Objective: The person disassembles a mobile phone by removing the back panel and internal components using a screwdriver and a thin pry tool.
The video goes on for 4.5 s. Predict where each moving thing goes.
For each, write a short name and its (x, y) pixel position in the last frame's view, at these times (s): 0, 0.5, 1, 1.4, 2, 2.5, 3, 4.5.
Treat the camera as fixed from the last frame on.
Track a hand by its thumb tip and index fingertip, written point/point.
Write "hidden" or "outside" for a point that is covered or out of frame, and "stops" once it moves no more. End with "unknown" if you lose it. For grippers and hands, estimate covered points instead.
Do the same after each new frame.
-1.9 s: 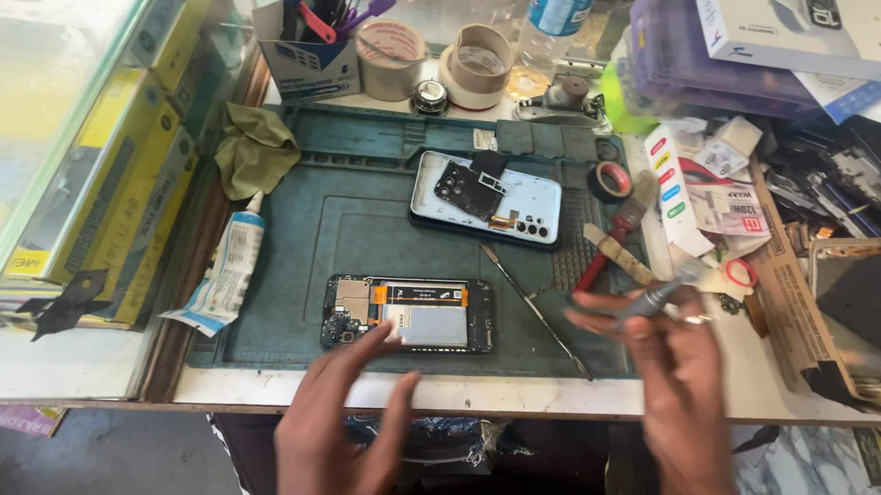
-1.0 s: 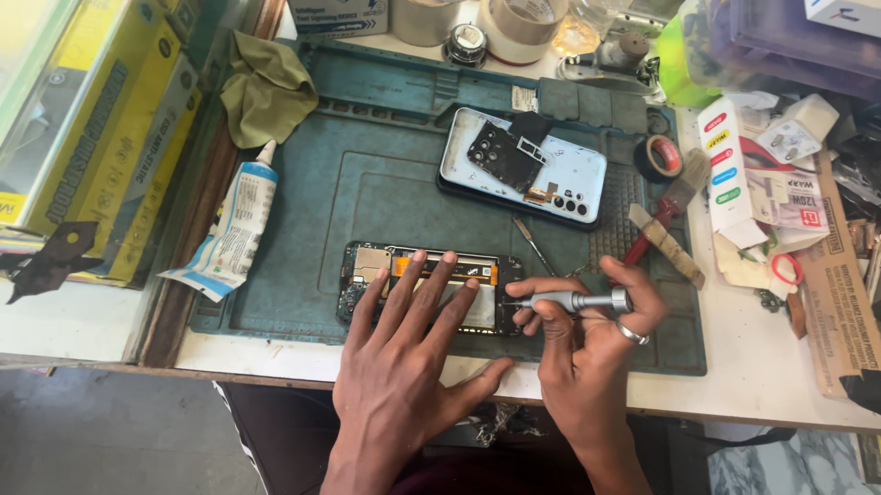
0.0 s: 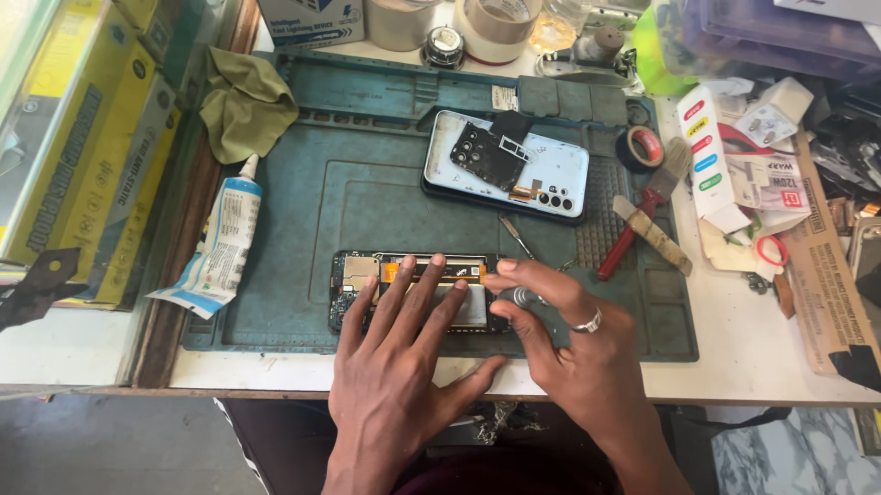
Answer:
silver precision screwdriver: (522, 296) (519, 287) (515, 292) (521, 290) (524, 284) (538, 268) (583, 293) (562, 317)
left hand: (496, 361)/(460, 284) (496, 364)/(459, 285) (497, 361)/(461, 286) (495, 362)/(461, 282) (496, 363)/(460, 284) (498, 363)/(462, 286) (472, 324)/(471, 314) (497, 327)/(490, 313)
right hand: (497, 305)/(514, 262) (495, 301)/(499, 251) (496, 317)/(517, 238) (524, 302)/(513, 244) (547, 291)/(524, 223) (529, 283)/(554, 214) (575, 302)/(620, 245) (547, 323)/(575, 279)

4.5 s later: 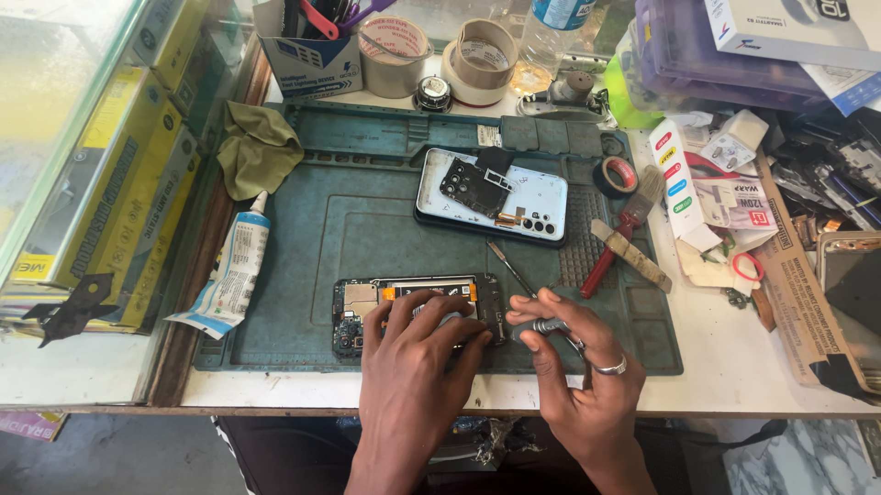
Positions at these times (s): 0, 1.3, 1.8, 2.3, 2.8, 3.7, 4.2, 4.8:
silver precision screwdriver: (540, 326) (548, 321) (546, 323) (542, 324) (516, 339) (519, 331) (529, 322) (524, 330)
right hand: (528, 333)/(548, 290) (524, 325)/(558, 283) (520, 327)/(555, 284) (515, 328)/(548, 287) (510, 343)/(511, 307) (517, 341)/(502, 290) (503, 343)/(520, 279) (522, 339)/(515, 277)

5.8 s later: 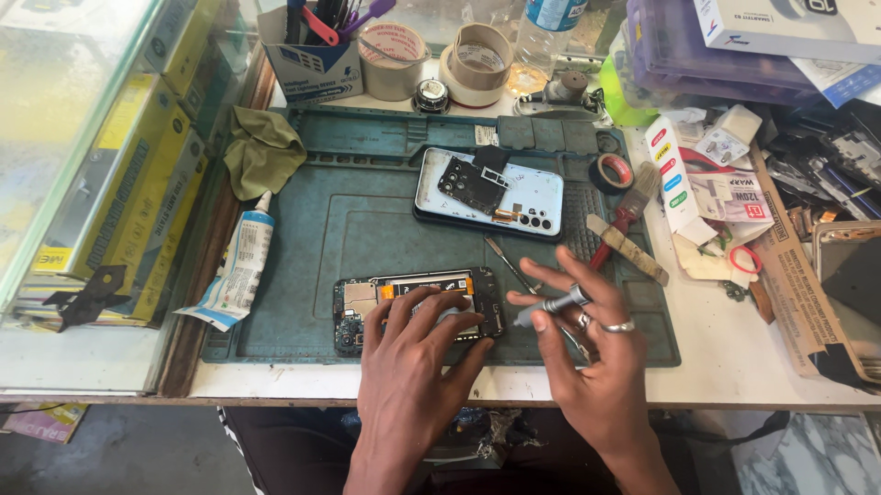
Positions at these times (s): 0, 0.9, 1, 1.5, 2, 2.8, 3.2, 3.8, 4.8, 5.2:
silver precision screwdriver: (548, 307) (572, 314) (567, 320) (539, 324) (528, 322) (505, 317) (502, 322) (505, 321) (511, 314) (515, 308)
right hand: (537, 316)/(561, 252) (565, 323)/(594, 275) (558, 328)/(587, 280) (528, 333)/(547, 285) (515, 331)/(531, 282) (484, 333)/(495, 270) (481, 346)/(486, 285) (495, 335)/(492, 280) (507, 328)/(495, 264) (518, 321)/(498, 265)

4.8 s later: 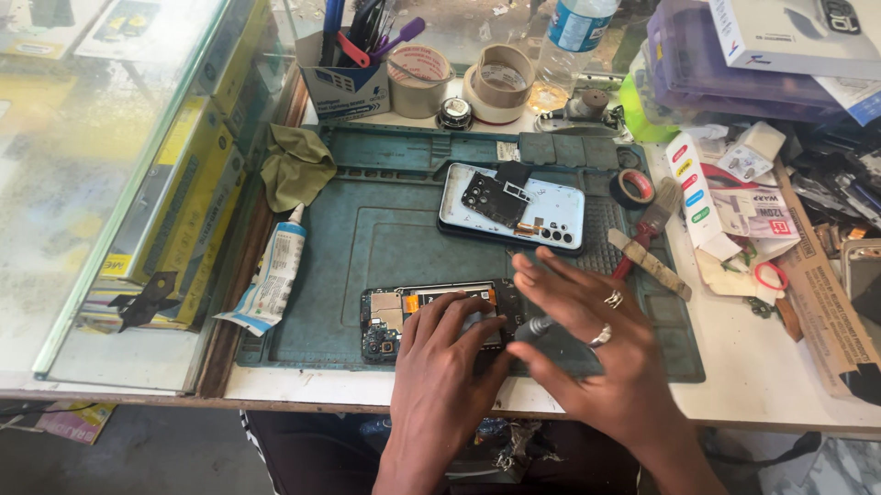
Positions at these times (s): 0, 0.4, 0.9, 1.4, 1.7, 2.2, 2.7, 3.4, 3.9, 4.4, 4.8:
silver precision screwdriver: (537, 326) (540, 320) (546, 325) (578, 322) (574, 289) (586, 283) (563, 279) (566, 288) (556, 289) (551, 284) (540, 298)
left hand: (508, 358)/(499, 318) (509, 358)/(500, 319) (511, 358)/(500, 320) (512, 349)/(505, 335) (517, 353)/(507, 322) (521, 356)/(477, 272) (530, 362)/(505, 276) stops
right hand: (533, 339)/(522, 277) (543, 333)/(524, 277) (560, 340)/(544, 276) (577, 333)/(603, 276) (568, 299)/(593, 245) (582, 283)/(615, 230) (561, 289)/(563, 238) (559, 289)/(576, 259) (537, 296)/(553, 267) (530, 291)/(550, 259) (510, 303)/(542, 270)

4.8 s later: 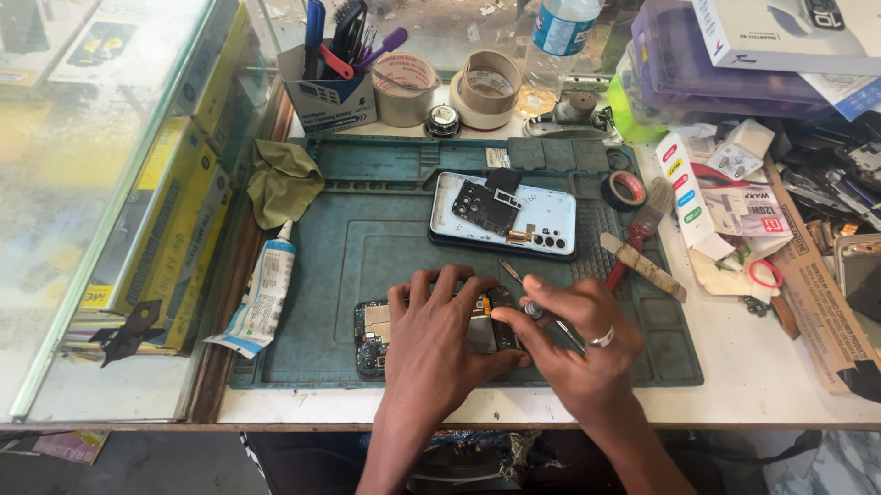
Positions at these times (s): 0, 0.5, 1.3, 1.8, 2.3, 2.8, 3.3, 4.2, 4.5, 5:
silver precision screwdriver: (534, 309) (538, 303) (532, 304) (542, 295) (538, 299) (545, 300) (553, 303) (622, 304) (614, 308) (613, 312)
narrow black phone speaker cover: (504, 326) (504, 326) (504, 326) (504, 326) (504, 326) (504, 326) (508, 322) (504, 253) (507, 247) (490, 191)
left hand: (523, 368)/(494, 286) (521, 367)/(491, 283) (523, 366)/(490, 283) (523, 369)/(493, 284) (523, 368)/(492, 284) (521, 369)/(491, 285) (523, 370)/(494, 283) (521, 295)/(495, 209) (527, 289)/(497, 210) (506, 234)/(484, 161)
right hand: (505, 315)/(535, 282) (522, 315)/(544, 270) (529, 315)/(536, 275) (524, 311)/(551, 262) (545, 311)/(559, 266) (549, 310)/(563, 278) (550, 319)/(581, 279) (627, 302)/(654, 257) (627, 301)/(637, 255) (621, 303)/(632, 257)

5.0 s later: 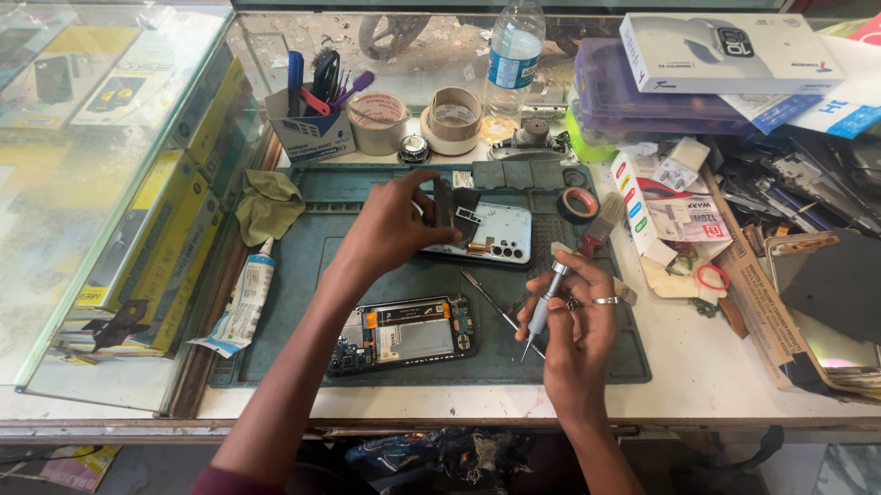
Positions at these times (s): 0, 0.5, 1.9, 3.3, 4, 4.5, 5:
silver precision screwdriver: (544, 305) (538, 307) (489, 291) (487, 283) (468, 234) (520, 216) (512, 210)
narrow black phone speaker cover: (443, 205) (449, 199) (416, 184) (413, 185) (404, 185) (437, 210) (435, 215)
left hand: (456, 242)/(437, 178) (447, 221)/(458, 164) (406, 207)/(424, 150) (402, 208)/(419, 154) (400, 203)/(410, 166) (424, 213)/(442, 185) (404, 193)/(408, 161)
right hand: (550, 296)/(558, 255) (544, 297)/(548, 259) (482, 299)/(474, 285) (486, 293)/(475, 276) (468, 245)/(461, 233) (498, 210)/(492, 201) (508, 223)/(494, 189)

